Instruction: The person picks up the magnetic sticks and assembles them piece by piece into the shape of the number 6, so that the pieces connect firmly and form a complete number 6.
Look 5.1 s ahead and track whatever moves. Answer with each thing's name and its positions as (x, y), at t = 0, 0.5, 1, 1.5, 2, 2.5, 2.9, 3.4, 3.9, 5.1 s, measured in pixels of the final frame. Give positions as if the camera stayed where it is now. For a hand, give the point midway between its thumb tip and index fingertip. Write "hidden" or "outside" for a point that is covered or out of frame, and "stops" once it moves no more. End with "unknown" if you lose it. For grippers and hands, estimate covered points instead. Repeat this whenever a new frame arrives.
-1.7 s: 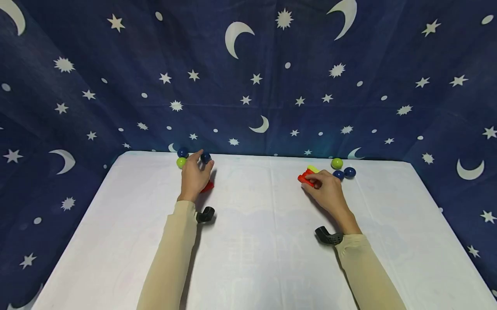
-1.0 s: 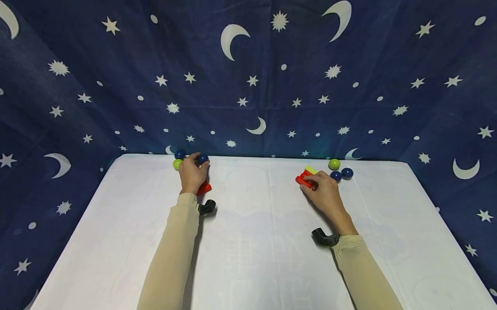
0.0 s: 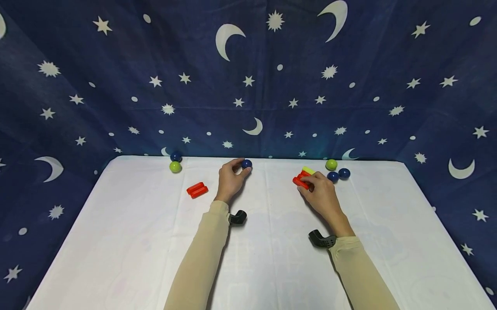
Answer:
red magnetic stick: (301, 183) (300, 183) (288, 176) (265, 166) stops
right hand: (303, 184) (303, 184) (289, 177) (266, 166) (263, 165) (264, 164) (279, 162) (314, 165) (337, 174) (335, 176)

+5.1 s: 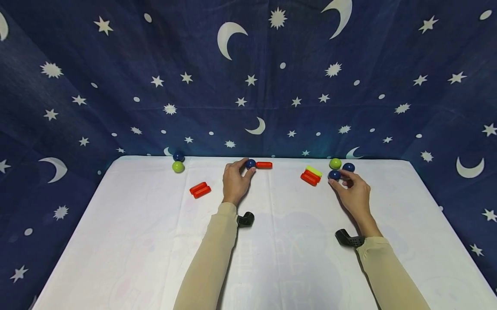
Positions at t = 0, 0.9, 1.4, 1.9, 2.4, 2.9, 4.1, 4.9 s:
blue magnetic ball: (334, 176) (306, 161) (281, 163) (278, 165) stops
right hand: (339, 176) (308, 163) (283, 163) stops

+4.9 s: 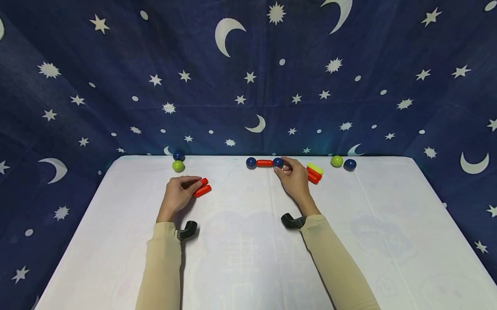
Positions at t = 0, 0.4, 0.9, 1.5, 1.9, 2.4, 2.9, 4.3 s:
red magnetic stick: (200, 184) (201, 177) (211, 174) (232, 177) (240, 181) (248, 178) stops
left hand: (201, 181) (202, 174) (211, 169) (232, 172) (240, 176) (249, 174) stops

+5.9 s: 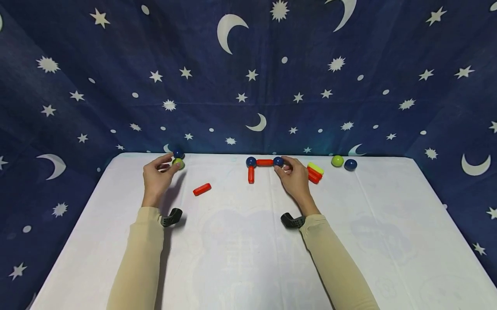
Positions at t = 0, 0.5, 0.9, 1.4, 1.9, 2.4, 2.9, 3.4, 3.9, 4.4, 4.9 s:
green magnetic ball: (179, 163) (178, 163) (177, 163) (197, 162) (239, 177) (249, 185) stops
left hand: (176, 159) (177, 162) (177, 162) (198, 161) (241, 177) (253, 186) (254, 187) (254, 185) (254, 185) (250, 182) (228, 173)

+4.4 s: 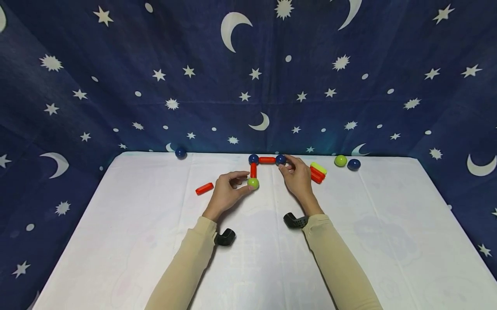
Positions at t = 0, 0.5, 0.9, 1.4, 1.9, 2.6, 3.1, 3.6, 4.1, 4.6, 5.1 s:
red magnetic stick: (204, 189) (204, 189) (204, 189) (205, 185) (213, 184) (243, 195) (253, 198) stops
left hand: (253, 181) (230, 172) (209, 179) (209, 184) (217, 180) (245, 188) (255, 192) (256, 192) (256, 193) (256, 194) (243, 184)

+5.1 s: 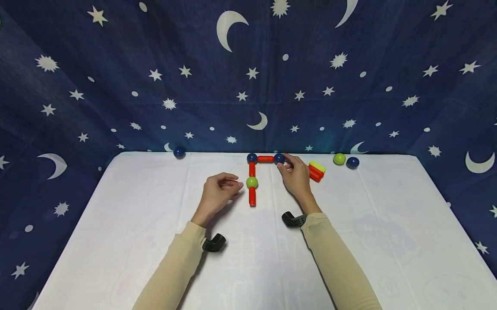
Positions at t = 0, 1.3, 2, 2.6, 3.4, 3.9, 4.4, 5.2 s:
blue magnetic ball: (179, 152) (179, 152) (179, 153) (190, 152) (237, 182) (246, 206) (249, 211) (250, 211)
left hand: (241, 183) (177, 152) (178, 151) (189, 152) (238, 183) (246, 208) (251, 215) (250, 195)

